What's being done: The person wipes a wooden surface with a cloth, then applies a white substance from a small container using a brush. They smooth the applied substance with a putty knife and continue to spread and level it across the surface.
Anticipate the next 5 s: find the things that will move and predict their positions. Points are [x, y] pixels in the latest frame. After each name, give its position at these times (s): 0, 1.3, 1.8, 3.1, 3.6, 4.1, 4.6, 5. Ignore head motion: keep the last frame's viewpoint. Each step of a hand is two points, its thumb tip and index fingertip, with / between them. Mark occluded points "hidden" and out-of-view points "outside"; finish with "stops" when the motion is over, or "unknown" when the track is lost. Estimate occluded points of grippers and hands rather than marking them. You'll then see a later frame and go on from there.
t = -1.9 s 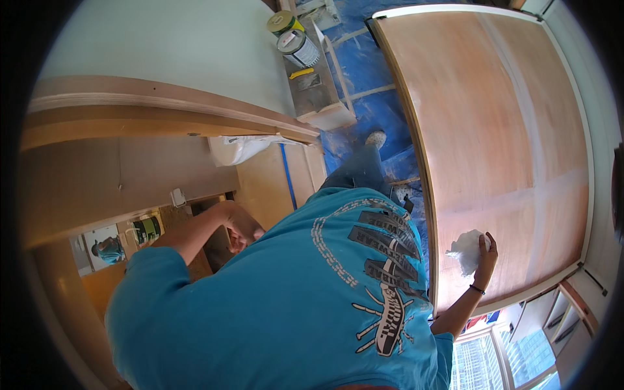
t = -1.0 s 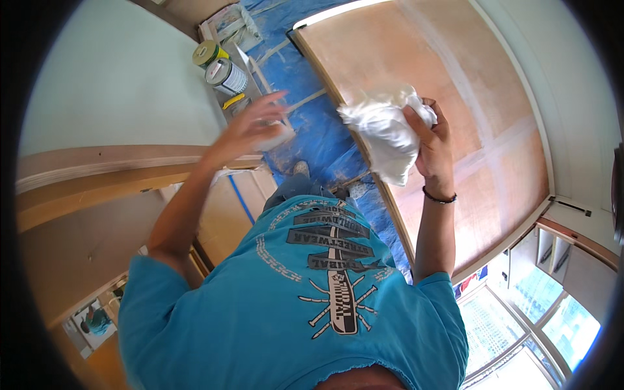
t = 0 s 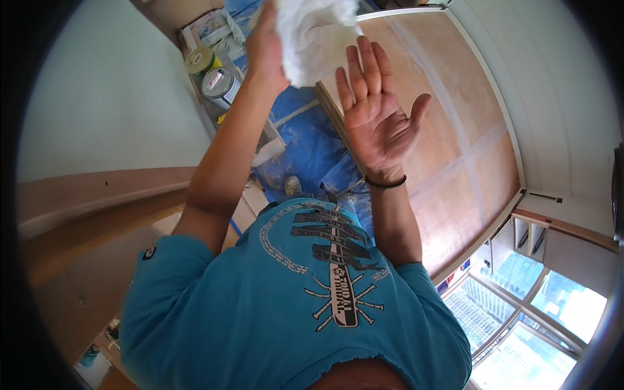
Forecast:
white cloth: [314, 37] [272, 43] [324, 83] [382, 98] [312, 106] [308, 95] [314, 73] [372, 55]
left hand: outside [227, 29]/[262, 14] [336, 94]/[342, 81] [357, 171]/[337, 140] [263, 87]/[260, 145] [285, 89]/[270, 153] [323, 83]/[324, 114] [387, 113]/[372, 62]
right hand: [438, 94]/[374, 44] [333, 101]/[314, 71] [366, 104]/[358, 87] [397, 113]/[367, 94] [306, 103]/[296, 90] [314, 86]/[300, 82] [338, 61]/[312, 70] [387, 96]/[364, 70]

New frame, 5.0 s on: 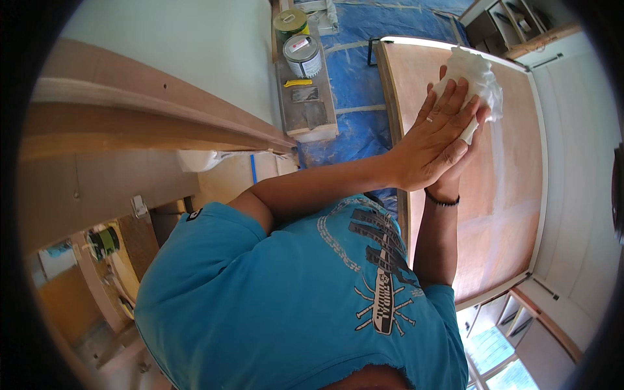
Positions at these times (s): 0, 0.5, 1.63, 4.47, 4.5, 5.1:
white cloth: [473, 86] [465, 98] [288, 12] hidden hidden hidden
left hand: [470, 143]/[472, 92] [467, 102]/[455, 86] [297, 29]/[290, 19] [89, 243]/[91, 246] [91, 237]/[92, 242] [97, 228]/[96, 235]
right hand: [471, 128]/[457, 95] [470, 141]/[444, 115] [430, 204]/[426, 209] [116, 194]/[120, 193] [130, 200]/[134, 199] [165, 263]/[173, 260]

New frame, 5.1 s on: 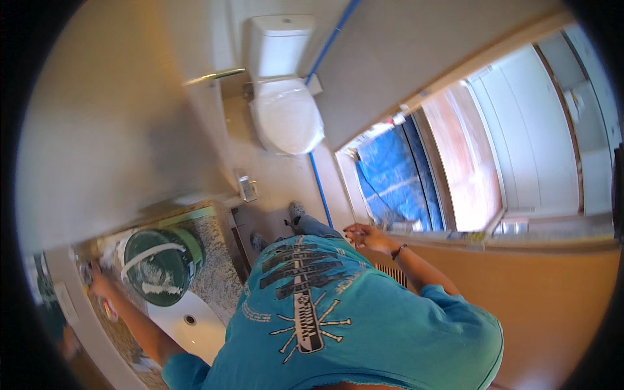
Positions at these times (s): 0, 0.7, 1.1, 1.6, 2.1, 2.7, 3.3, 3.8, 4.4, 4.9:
small clear plastic cup with blue label: [87, 275] [165, 310] [410, 144] [476, 160] [493, 171] [491, 176] [468, 168] [461, 173] [461, 177] [458, 171]
yellow-handled paintbrush: hidden hidden [408, 134] [476, 151] [493, 164] [491, 175] [470, 168] [465, 172] [462, 176] [462, 166]
flat metal putty blade: [384, 97] [384, 97] [384, 97] [384, 97] [384, 97] [384, 97] [384, 97] [411, 126] [436, 156] [449, 158]
left hand: [97, 260]/[91, 276] [210, 282]/[153, 265] [409, 159]/[409, 129] [472, 165]/[480, 152] [494, 171]/[497, 165] [473, 157]/[470, 152] [392, 117]/[386, 115] [374, 97]/[369, 95] [440, 158]/[438, 158] [454, 181]/[452, 170]
right hand: [348, 235]/[344, 234] [381, 216]/[376, 212] [415, 175]/[425, 156] [465, 158]/[476, 162] [483, 169]/[490, 172] [484, 174]/[488, 175] [462, 170]/[467, 166] [456, 176]/[458, 173] [455, 177]/[461, 176] [454, 175]/[456, 168]

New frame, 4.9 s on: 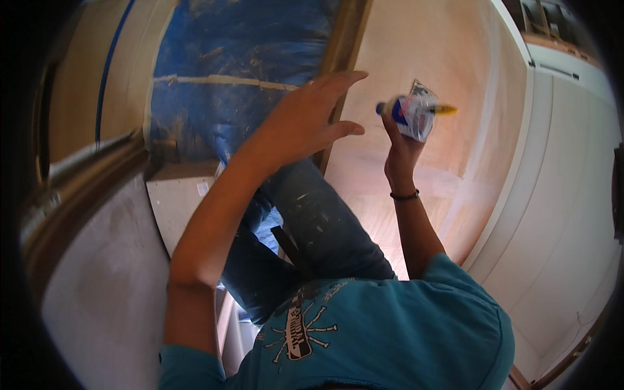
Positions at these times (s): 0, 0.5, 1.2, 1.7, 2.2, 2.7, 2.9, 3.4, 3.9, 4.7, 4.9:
small clear plastic cup with blue label: [411, 116] [382, 183] [409, 190] [392, 178] [376, 171] stops
yellow-handled paintbrush: [435, 108] [371, 165] [447, 206] [460, 202] [450, 186] [428, 177] [418, 161] [460, 185] [433, 187] [427, 197] [463, 208]
left hand: [354, 126]/[363, 72] [380, 195]/[364, 159] [405, 202]/[409, 177] [388, 191]/[389, 164] [378, 183]/[370, 158] [380, 185]/[370, 158] [382, 188]/[370, 161] [386, 186]/[372, 158] [384, 190]/[369, 162] stops
right hand: [384, 117]/[411, 104] [378, 228]/[401, 157] [444, 210]/[449, 201] [474, 206]/[473, 200] [456, 187]/[456, 188] [426, 174]/[430, 169] [421, 163]/[420, 160] [458, 184]/[460, 181] [440, 191]/[436, 187] [433, 202]/[432, 197] [467, 207]/[464, 207]

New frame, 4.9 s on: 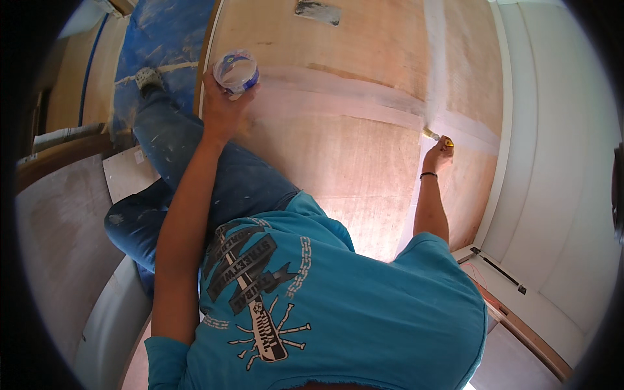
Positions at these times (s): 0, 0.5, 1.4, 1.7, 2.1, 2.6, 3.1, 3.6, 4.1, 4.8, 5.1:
small clear plastic cup with blue label: [237, 73] [228, 74] [214, 72] [205, 70] [146, 90] [156, 100] [153, 99] [241, 68] [241, 74] [194, 73] [203, 69]
yellow-handled paintbrush: [439, 138] [330, 96] [294, 80] [398, 100] [230, 73] [269, 72] [328, 102] [334, 55] [265, 66] [354, 100] [402, 112]
left hand: [257, 84]/[223, 62] [248, 85]/[218, 63] [238, 78]/[201, 66] [229, 76]/[189, 64] [175, 89]/[130, 88] [183, 100]/[141, 100] [179, 98]/[140, 99] [249, 84]/[223, 54] [245, 91]/[225, 61] [214, 81]/[175, 72] [222, 79]/[182, 67]
right hand: [443, 136]/[441, 138] [337, 98]/[337, 95] [299, 81]/[302, 77] [396, 98]/[392, 99] [231, 76]/[230, 69] [264, 73]/[266, 69] [340, 97]/[335, 100] [356, 58]/[354, 50] [271, 63]/[274, 57] [367, 97]/[362, 97] [400, 110]/[401, 109]

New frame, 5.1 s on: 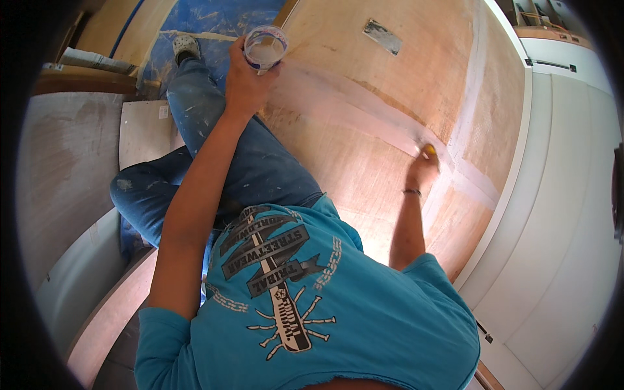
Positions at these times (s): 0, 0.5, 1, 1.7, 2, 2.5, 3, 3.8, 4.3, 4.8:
small clear plastic cup with blue label: [265, 49] [252, 51] [252, 50] [250, 47] [252, 48] [252, 49] [256, 50] [270, 48] [167, 56] [126, 96]
yellow-handled paintbrush: [426, 148] [351, 114] [348, 116] [453, 199] [442, 160] [462, 190] [446, 183] [478, 179] [169, 8] [104, 95]
left hand: [280, 65]/[246, 39] [272, 64]/[236, 42] [274, 63]/[237, 42] [272, 59]/[235, 39] [275, 62]/[239, 37] [273, 65]/[236, 38] [278, 67]/[244, 39] [284, 65]/[253, 32] [190, 69]/[142, 53] [145, 103]/[109, 101]
right hand: [424, 146]/[426, 145] [364, 117]/[363, 113] [345, 120]/[349, 113] [456, 196]/[453, 197] [445, 162]/[443, 163] [467, 191]/[461, 193] [454, 189]/[449, 187] [478, 185]/[479, 180] outside [99, 96]/[103, 85]

